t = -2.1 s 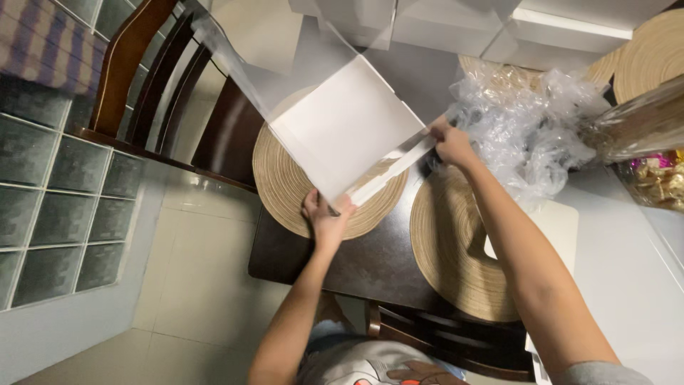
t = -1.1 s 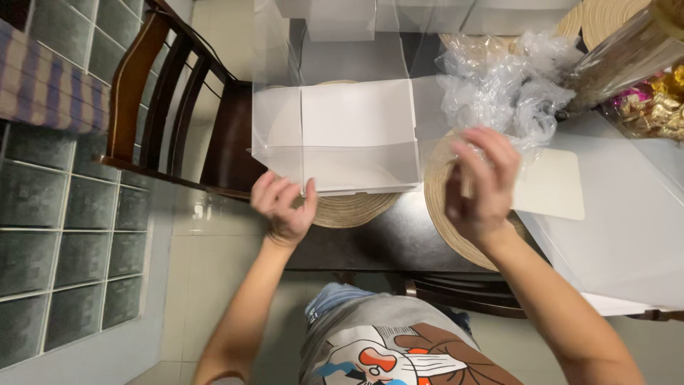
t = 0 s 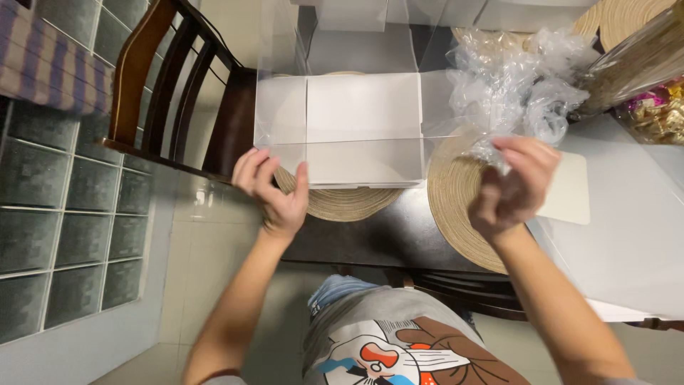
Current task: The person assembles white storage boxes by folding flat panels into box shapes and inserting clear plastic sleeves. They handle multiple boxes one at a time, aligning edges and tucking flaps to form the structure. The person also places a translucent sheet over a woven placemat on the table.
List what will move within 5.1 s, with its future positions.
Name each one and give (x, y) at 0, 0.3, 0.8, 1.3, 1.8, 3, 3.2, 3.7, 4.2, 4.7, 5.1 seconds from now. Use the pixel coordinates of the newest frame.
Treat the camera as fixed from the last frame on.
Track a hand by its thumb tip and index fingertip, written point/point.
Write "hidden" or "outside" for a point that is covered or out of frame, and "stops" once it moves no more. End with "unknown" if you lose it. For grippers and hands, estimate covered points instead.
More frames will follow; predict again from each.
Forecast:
white box with clear plastic walls: (363, 123) (360, 132) (375, 136) (377, 133) (368, 123) (373, 117) (377, 117) (372, 125) (370, 127) (362, 126) (357, 122)
left hand: (303, 163)/(272, 156) (322, 197)/(294, 182) (318, 166)/(293, 141) (375, 223)/(334, 176) (310, 175)/(285, 149) (335, 146)/(340, 143) (344, 144)/(356, 103) (483, 129)/(483, 87) (342, 170)/(360, 150) (370, 170)/(362, 118) (357, 157)/(354, 150)
right hand: (483, 162)/(501, 149) (422, 194)/(429, 168) (388, 234)/(388, 221) (442, 152)/(450, 142) (430, 196)/(437, 174) (396, 154)/(383, 141) (408, 140)/(393, 103) (502, 28)/(484, 33) (472, 111)/(448, 104) (409, 157)/(419, 114) (412, 147)/(410, 136)

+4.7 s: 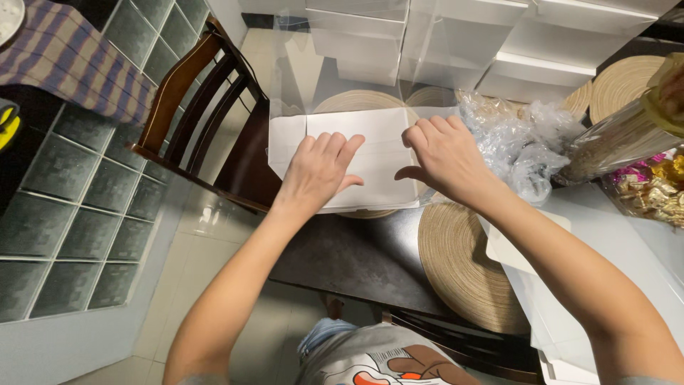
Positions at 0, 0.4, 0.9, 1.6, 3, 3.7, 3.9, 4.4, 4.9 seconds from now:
white box with clear plastic walls: (361, 144) (359, 142) (356, 141) (361, 142) (391, 142) (390, 138) (392, 138) (374, 147) (373, 148)
left hand: (362, 184)/(361, 137) (354, 171)/(352, 165) (340, 171)/(337, 140) (295, 174)/(313, 135) (321, 113)/(331, 120) (330, 127)/(336, 111) (331, 136)/(339, 121) (303, 68)/(337, 63) (311, 164)/(307, 137)
right hand: (398, 178)/(409, 143) (402, 171)/(403, 162) (394, 171)/(394, 136) (312, 153)/(320, 158) (342, 145)/(345, 125) (342, 146)/(342, 130) (342, 147)/(343, 133) (346, 181)/(358, 184) (442, 94)/(451, 109)

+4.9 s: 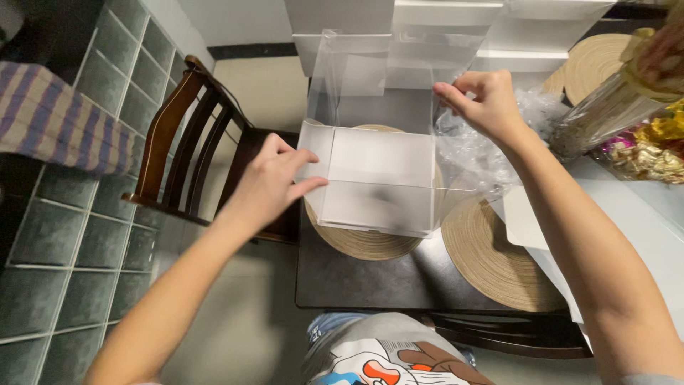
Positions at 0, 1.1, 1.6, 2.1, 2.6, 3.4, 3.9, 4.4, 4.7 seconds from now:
white box with clear plastic walls: (378, 160) (354, 165) (353, 164) (372, 165) (378, 169) (381, 171) (383, 169) stops
left hand: (322, 189)/(312, 163) (398, 227)/(386, 192) (399, 223)/(386, 194) (317, 165)/(309, 156) (319, 185)/(312, 171) (323, 191)/(322, 165) (325, 185)/(329, 151) (324, 187)/(322, 180) (334, 162)/(341, 134)
right hand: (433, 96)/(443, 109) (407, 209)/(409, 200) (403, 205)/(408, 196) (450, 200)/(423, 171) (325, 206)/(320, 185) (333, 209)/(330, 188) (328, 208)/(332, 191) (326, 209)/(337, 194) (338, 191)/(340, 158)

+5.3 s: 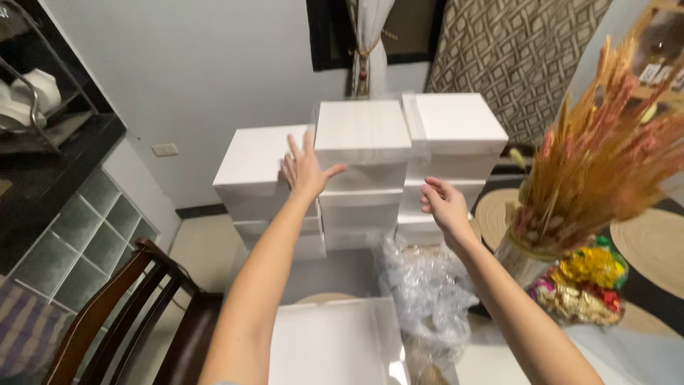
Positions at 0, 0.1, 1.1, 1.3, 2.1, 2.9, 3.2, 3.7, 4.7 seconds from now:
clear plastic box lid: (366, 134) (358, 127) (336, 280) (330, 295) (333, 278) (342, 296) (341, 288) (338, 278) (334, 279)
left hand: (337, 163)/(305, 134) (319, 146)/(291, 142) (262, 350)/(235, 294) (256, 378)/(229, 330) (268, 227)/(246, 206) (288, 229)/(267, 235) (278, 223)/(249, 234) (271, 223)/(258, 235) (264, 215)/(262, 227)
right hand: (425, 184)/(426, 176) (431, 162)/(432, 160) (450, 351)/(440, 323) (435, 350)/(433, 326) (381, 207)/(388, 195) (365, 210)/(380, 225) (368, 219)/(382, 204) (366, 245)/(375, 223) (362, 250)/(373, 225)

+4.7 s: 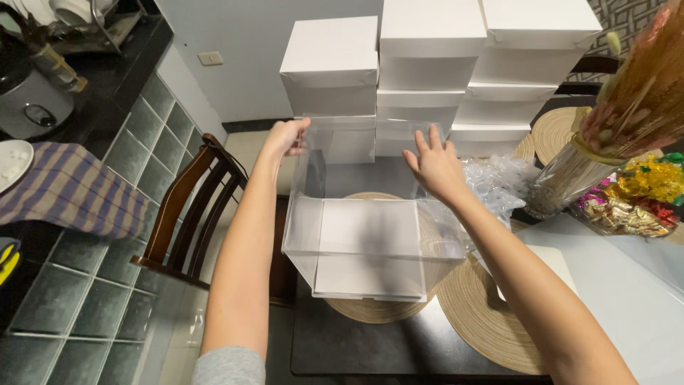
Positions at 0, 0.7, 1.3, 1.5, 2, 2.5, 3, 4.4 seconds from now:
white box with clear plastic walls: (370, 230) (370, 230) (370, 230) (370, 230) (373, 223) (379, 226) (529, 264) outside
clear plastic box lid: (374, 184) (376, 186) (382, 180) (382, 180) (388, 172) (384, 132) (531, 148) hidden
left hand: (308, 119)/(305, 132) (306, 122)/(311, 131) (314, 164)/(295, 146) (294, 184)/(297, 173) (312, 259)/(319, 257) (315, 261)/(320, 255) (438, 310)/(435, 293) (677, 144)/(683, 128)
right hand: (405, 155)/(418, 133) (406, 157)/(419, 133) (426, 143)/(439, 121) (449, 153)/(455, 142) (424, 261)/(423, 266) (441, 257)/(434, 256) (599, 301)/(579, 293) outside

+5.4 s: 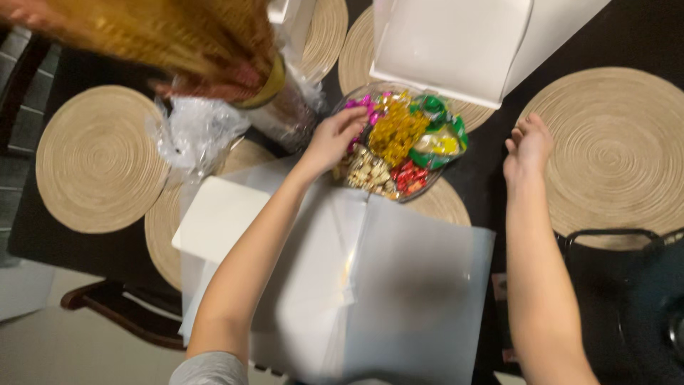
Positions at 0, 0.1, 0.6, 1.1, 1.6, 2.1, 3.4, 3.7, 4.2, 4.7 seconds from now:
white rounded square card: (221, 219) (221, 219) (221, 219) (221, 219) (247, 200) (133, 196) (499, 212) (494, 219) stops
left hand: (357, 127)/(363, 112) (328, 167)/(333, 152) (219, 243)/(179, 225) (210, 244)/(180, 222) (201, 211)/(198, 207) (69, 203)/(76, 201) (263, 243)/(252, 228) (231, 257)/(185, 249) (219, 260)/(197, 233) (211, 260)/(207, 240)
right hand: (524, 124)/(530, 113) (500, 164)/(501, 152) (325, 265)/(346, 254) (312, 273)/(345, 264) (313, 267)/(345, 258) (319, 277)/(347, 264) (490, 252)/(516, 243) (342, 272)/(351, 254) (345, 265)/(369, 260) (349, 295)/(349, 297)

